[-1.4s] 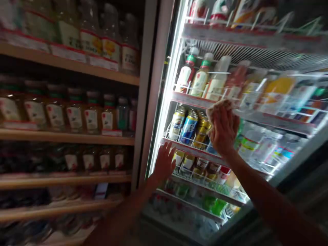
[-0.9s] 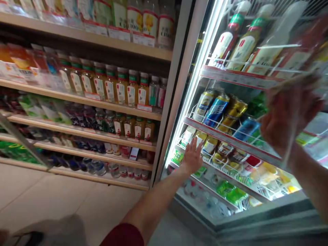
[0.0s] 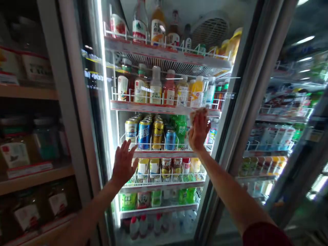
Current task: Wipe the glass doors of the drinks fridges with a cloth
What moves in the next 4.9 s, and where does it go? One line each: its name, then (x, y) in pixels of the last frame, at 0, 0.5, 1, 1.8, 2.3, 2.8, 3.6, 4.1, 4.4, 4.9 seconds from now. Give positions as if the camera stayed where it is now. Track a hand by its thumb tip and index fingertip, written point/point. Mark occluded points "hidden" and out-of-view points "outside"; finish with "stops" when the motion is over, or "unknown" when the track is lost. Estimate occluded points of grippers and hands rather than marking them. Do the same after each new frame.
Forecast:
beige patterned cleaning cloth: (198, 116) (164, 136) (142, 164) (156, 158) (132, 157) (191, 127) (218, 147) (178, 125) (135, 140) (128, 136)
left hand: (136, 158)/(138, 146) (132, 162)/(135, 151) (125, 171)/(131, 160) (129, 170)/(131, 157) (111, 172)/(114, 158) (124, 170)/(126, 159) (131, 167)/(133, 155) (121, 167)/(120, 153) (124, 174)/(123, 160) (139, 146)/(131, 134)
right hand: (190, 134)/(195, 121) (167, 148)/(163, 138) (153, 165)/(140, 164) (167, 160)/(157, 155) (142, 159)/(130, 155) (182, 142)/(187, 131) (209, 153)/(217, 144) (173, 145)/(173, 133) (139, 157)/(130, 149) (184, 130)/(187, 119)

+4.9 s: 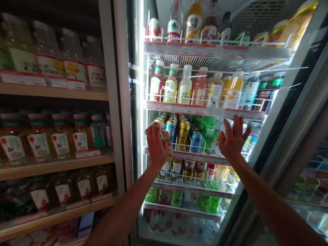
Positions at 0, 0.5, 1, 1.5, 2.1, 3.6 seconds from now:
beige patterned cleaning cloth: (160, 135) (184, 159) (160, 126) (179, 113) (195, 120) (203, 190)
left hand: (169, 145)/(164, 133) (176, 157)/(181, 149) (162, 133)/(162, 125) (179, 123)/(182, 109) (195, 130)/(204, 119) (190, 188)/(202, 189)
right hand: (218, 134)/(223, 122) (222, 139)/(225, 127) (222, 140)/(225, 128) (222, 140)/(227, 128) (236, 141)/(244, 129) (218, 169)/(222, 157)

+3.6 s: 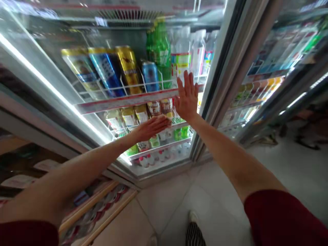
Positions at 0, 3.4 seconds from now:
beige patterned cleaning cloth: (166, 123) (173, 139)
left hand: (153, 127)/(165, 122) (172, 144)/(176, 140)
right hand: (175, 95)/(177, 78) (177, 161)/(175, 157)

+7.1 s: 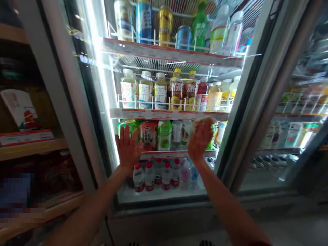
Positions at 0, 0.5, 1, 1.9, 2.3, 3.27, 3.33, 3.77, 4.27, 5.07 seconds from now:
beige patterned cleaning cloth: (203, 125) (168, 141) (167, 126) (125, 114) (135, 100) (168, 101) (181, 130) (172, 130) (111, 110) (153, 106)
left hand: (143, 142)/(139, 130) (143, 142)/(140, 130) (176, 144)/(174, 127) (130, 122)/(133, 112) (134, 107)/(133, 93) (163, 112)/(169, 100) (171, 127)/(184, 121) (164, 123)/(177, 118) (129, 132)/(136, 122) (151, 124)/(155, 114)
right hand: (206, 136)/(219, 126) (180, 148)/(177, 139) (168, 145)/(163, 130) (199, 130)/(205, 117) stops

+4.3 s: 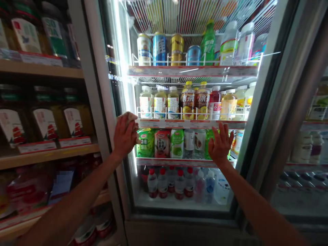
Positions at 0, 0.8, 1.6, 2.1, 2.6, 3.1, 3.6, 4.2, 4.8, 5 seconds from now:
beige patterned cleaning cloth: (131, 123) (165, 118) (185, 128) (173, 134) (185, 130) (192, 144) (229, 153) (209, 159) (162, 168) (158, 154)
left hand: (144, 141)/(150, 133) (163, 133)/(166, 125) (178, 136)/(186, 128) (166, 147)/(168, 133) unknown
right hand: (211, 140)/(213, 128) (211, 140)/(213, 128) (211, 140)/(212, 128) (165, 144)/(166, 132) (192, 139)/(191, 127) (197, 155)/(194, 144) (213, 162)/(214, 152) (201, 169)/(202, 159) (170, 173)/(160, 169) (164, 168)/(156, 160)

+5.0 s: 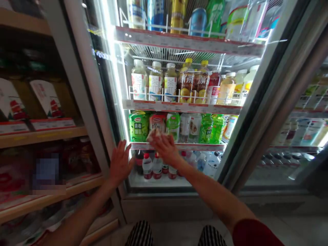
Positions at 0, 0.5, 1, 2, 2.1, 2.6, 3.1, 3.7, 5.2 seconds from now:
beige patterned cleaning cloth: (154, 137) (124, 155) (161, 79) (272, 94) (230, 89) (202, 76) (260, 54) (178, 44) (273, 73)
left hand: (132, 157)/(130, 145) (118, 153)/(112, 139) (126, 134)/(121, 120) (154, 104)/(149, 84) unknown
right hand: (160, 150)/(152, 143) (135, 154)/(122, 152) (157, 114)/(148, 99) (235, 101)/(256, 84) (223, 101)/(237, 83) (211, 88)/(215, 69) (227, 69)/(241, 48) (186, 64)/(188, 37) (252, 91)/(271, 74)

